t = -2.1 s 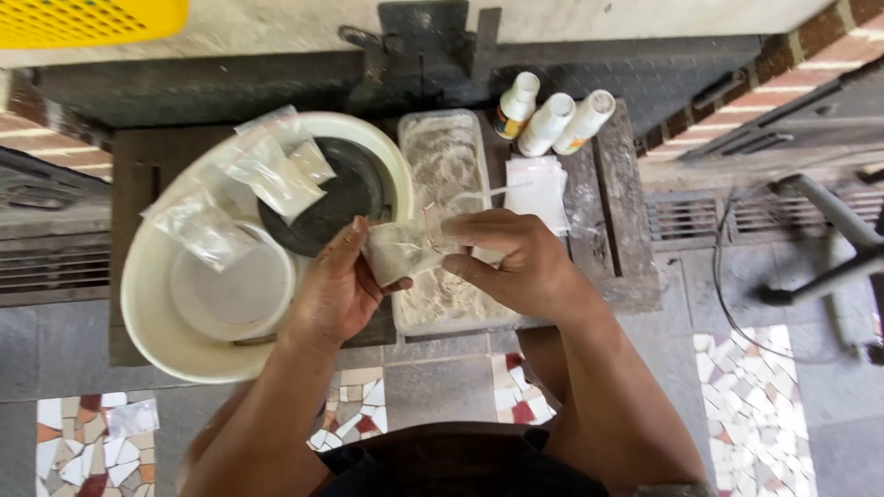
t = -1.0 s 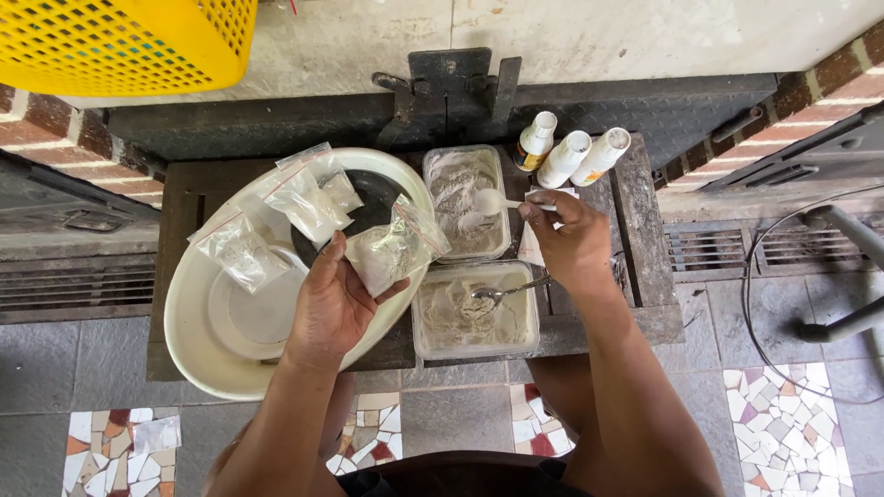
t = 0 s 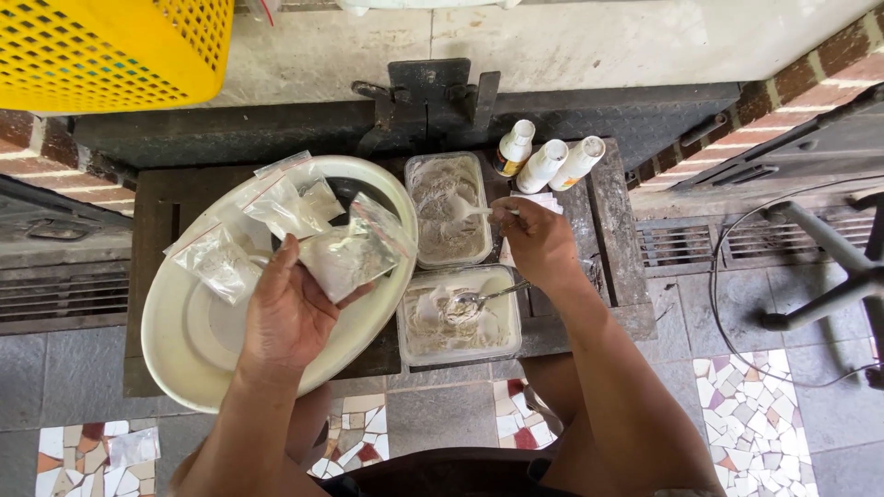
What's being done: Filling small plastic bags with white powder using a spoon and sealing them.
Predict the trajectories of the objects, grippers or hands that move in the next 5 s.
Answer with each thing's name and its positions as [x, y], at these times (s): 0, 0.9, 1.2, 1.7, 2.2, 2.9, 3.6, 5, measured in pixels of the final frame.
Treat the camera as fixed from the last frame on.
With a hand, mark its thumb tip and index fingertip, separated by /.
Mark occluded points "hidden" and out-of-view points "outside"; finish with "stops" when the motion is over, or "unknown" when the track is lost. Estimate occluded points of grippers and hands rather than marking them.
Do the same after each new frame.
small clear zip bag of powder: [354, 251] [378, 265] [381, 267] [388, 265] [396, 262] [369, 248] [362, 252] [385, 262]
white plastic spoon: [481, 210] [514, 227] [508, 234] [492, 239] [463, 252] [509, 218] [483, 225] [500, 226]
left hand: [278, 236]/[327, 224] [327, 238]/[362, 247] [330, 238]/[363, 251] [336, 237]/[376, 245] [332, 244]/[375, 244] [301, 239]/[351, 227] [295, 243]/[333, 215] [327, 244]/[364, 241]
right hand: [501, 212]/[496, 207] [581, 208]/[552, 219] [569, 218]/[545, 227] [545, 226]/[523, 235] [504, 251]/[490, 252] [581, 214]/[552, 219] [515, 217]/[500, 215] [562, 209]/[540, 217]

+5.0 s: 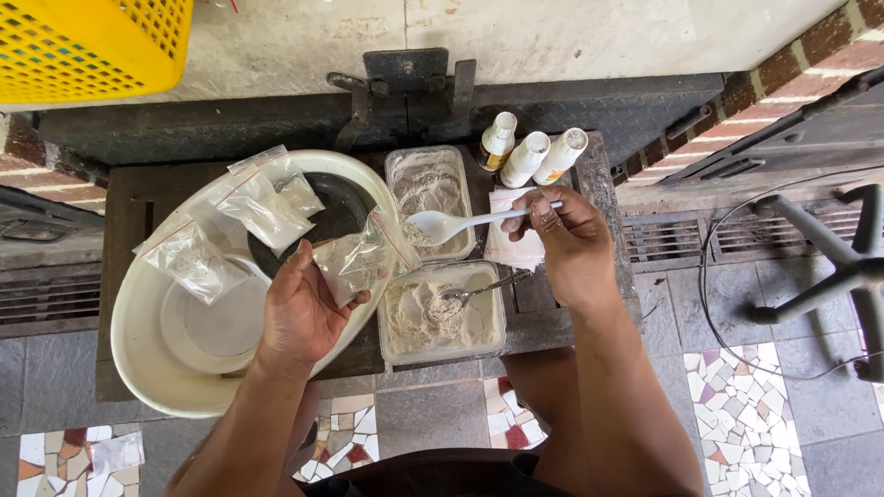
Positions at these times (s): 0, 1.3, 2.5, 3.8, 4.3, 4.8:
small clear zip bag of powder: [363, 258] [372, 262] [368, 257] [397, 250] [379, 268] [387, 263]
white plastic spoon: [479, 220] [435, 244] [471, 228] stops
left hand: [302, 241]/[342, 237] [304, 249]/[348, 247] [296, 244]/[343, 241] [361, 274]/[368, 261] [347, 270]/[358, 257] [376, 286]/[372, 257]
right hand: [542, 201]/[520, 210] [483, 238]/[465, 241] [488, 214]/[491, 186] [419, 246]/[423, 254] [425, 256]/[429, 265] [426, 254]/[433, 263]

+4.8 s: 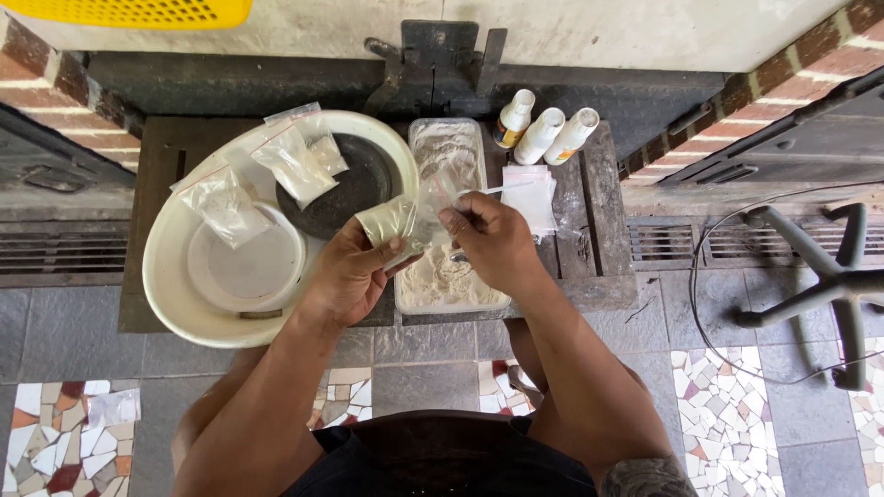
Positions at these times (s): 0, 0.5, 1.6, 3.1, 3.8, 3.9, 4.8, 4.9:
small clear zip bag of powder: [409, 221] [402, 227] [411, 233] [430, 240] [410, 228] [409, 227] [403, 225] [398, 223]
left hand: [398, 241]/[394, 216] [377, 234]/[382, 222] [384, 226]/[391, 217] [375, 232]/[448, 234] [396, 244]/[404, 230] [388, 234]/[403, 224] [368, 224]/[388, 213] [361, 224]/[380, 216]
right hand: [446, 214]/[451, 225] [446, 222]/[450, 230] [446, 216]/[449, 225] [446, 221]/[447, 232] [448, 219]/[449, 231] [447, 217]/[450, 230] [472, 194]/[471, 198] [507, 170]/[516, 166]

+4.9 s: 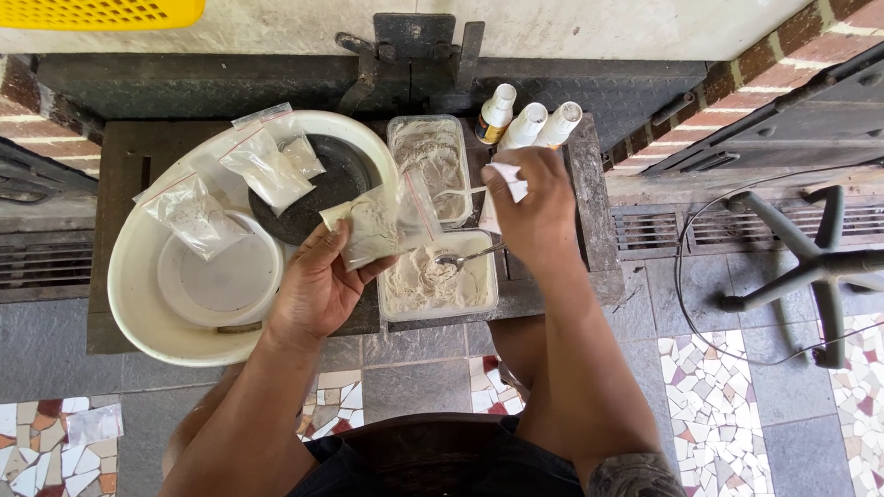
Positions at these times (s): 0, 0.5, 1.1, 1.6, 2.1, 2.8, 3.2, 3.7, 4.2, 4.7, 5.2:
small clear zip bag of powder: [378, 222] [360, 211] [360, 213] [357, 213] [357, 213] [359, 214] [360, 216] [360, 224] stops
white plastic spoon: [467, 191] [463, 191] [477, 182] [464, 191] [452, 201] [468, 186] [472, 189] [494, 169] [486, 186] [486, 185] [477, 189]
left hand: [338, 225]/[359, 215] [312, 212]/[336, 200] [311, 212]/[335, 202] [307, 212]/[334, 200] [308, 212]/[334, 199] [310, 213]/[336, 201] [311, 214]/[338, 203] [314, 217]/[340, 217] [318, 212]/[346, 218] [316, 213]/[348, 218] [319, 223]/[347, 225]
right hand: [490, 165]/[499, 160] [479, 191]/[472, 185] [499, 177]/[488, 178] [487, 186]/[474, 187] [471, 198]/[459, 196] [494, 181]/[480, 180] [495, 181]/[481, 183] [540, 157]/[519, 163] [533, 166]/[510, 177] [536, 165]/[513, 176] [524, 170]/[504, 179]

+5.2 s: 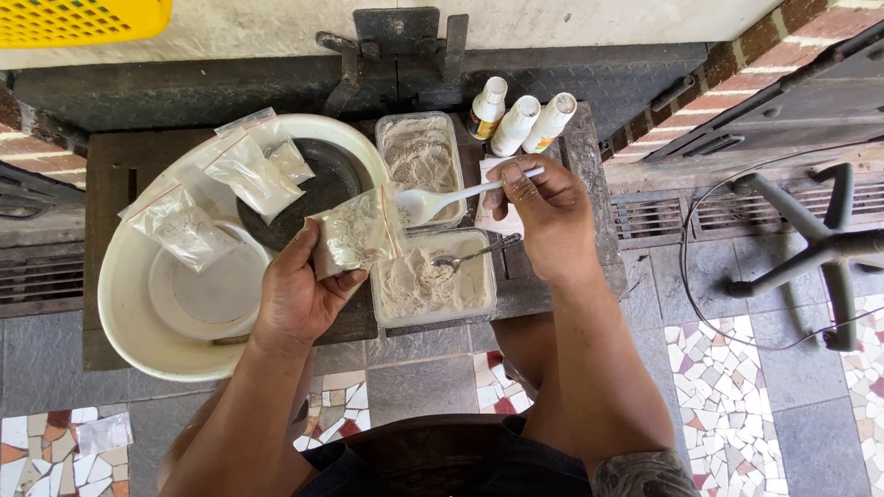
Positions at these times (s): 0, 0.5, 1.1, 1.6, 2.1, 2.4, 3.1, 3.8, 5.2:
small clear zip bag of powder: [355, 232] [374, 243] [370, 243] [361, 239] [336, 217] [335, 215] [339, 221] [341, 229] [350, 234]
white plastic spoon: [463, 193] [440, 215] [435, 218] [461, 207] [463, 175] [453, 177] [466, 176] [468, 192] [432, 208]
left hand: [307, 231]/[336, 231] [319, 227]/[364, 221] [310, 228]/[364, 217] [296, 225]/[352, 215] [257, 214]/[313, 194] [256, 213]/[311, 192] [264, 215]/[319, 200] [272, 218]/[323, 212] [274, 222]/[334, 217]
right hand: [512, 170]/[492, 181] [467, 203]/[458, 211] [471, 213]/[458, 218] [502, 185]/[481, 194] [497, 173]/[485, 166] [478, 180]/[465, 173] [499, 167]/[481, 166] [528, 173]/[505, 181] [468, 204]/[451, 204]

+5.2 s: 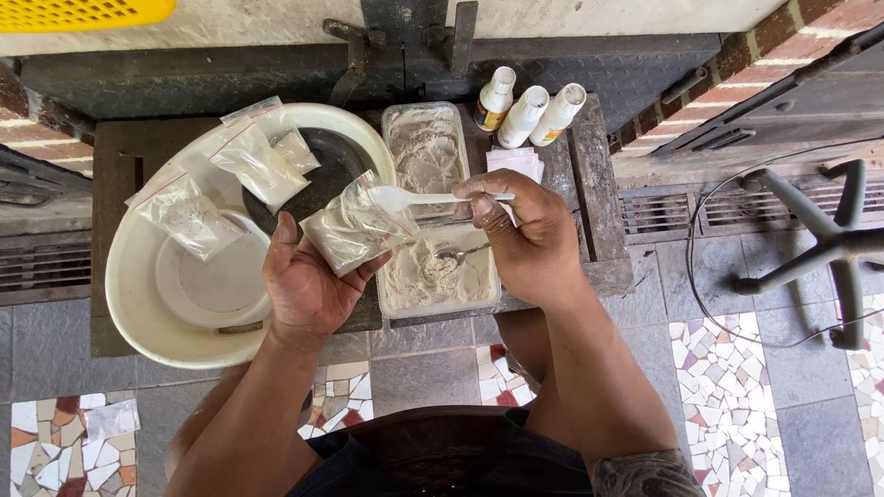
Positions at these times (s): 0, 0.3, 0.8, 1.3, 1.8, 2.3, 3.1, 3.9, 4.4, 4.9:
small clear zip bag of powder: [356, 225] [358, 224] [362, 230] [361, 229] [326, 207] [328, 208] [344, 218] [347, 225] [358, 233] [359, 230]
white plastic spoon: [439, 199] [435, 199] [436, 204] [443, 199] [487, 153] [461, 149] [489, 160] [472, 184] [451, 197] [428, 212]
left hand: [281, 212]/[341, 208] [282, 214]/[343, 209] [289, 214]/[348, 211] [290, 211]/[349, 208] [248, 200]/[304, 181] [248, 200]/[304, 179] [284, 208]/[327, 201] [285, 206]/[333, 206] [294, 208]/[350, 209] [284, 210]/[347, 208]
right hand: [476, 195]/[459, 195] [479, 192]/[461, 193] [478, 189]/[461, 195] [489, 182]/[470, 187] [527, 154]/[510, 153] [484, 161]/[475, 148] [563, 143]/[535, 150] [534, 165]/[508, 173] [495, 193]/[481, 197] [475, 216]/[456, 222]

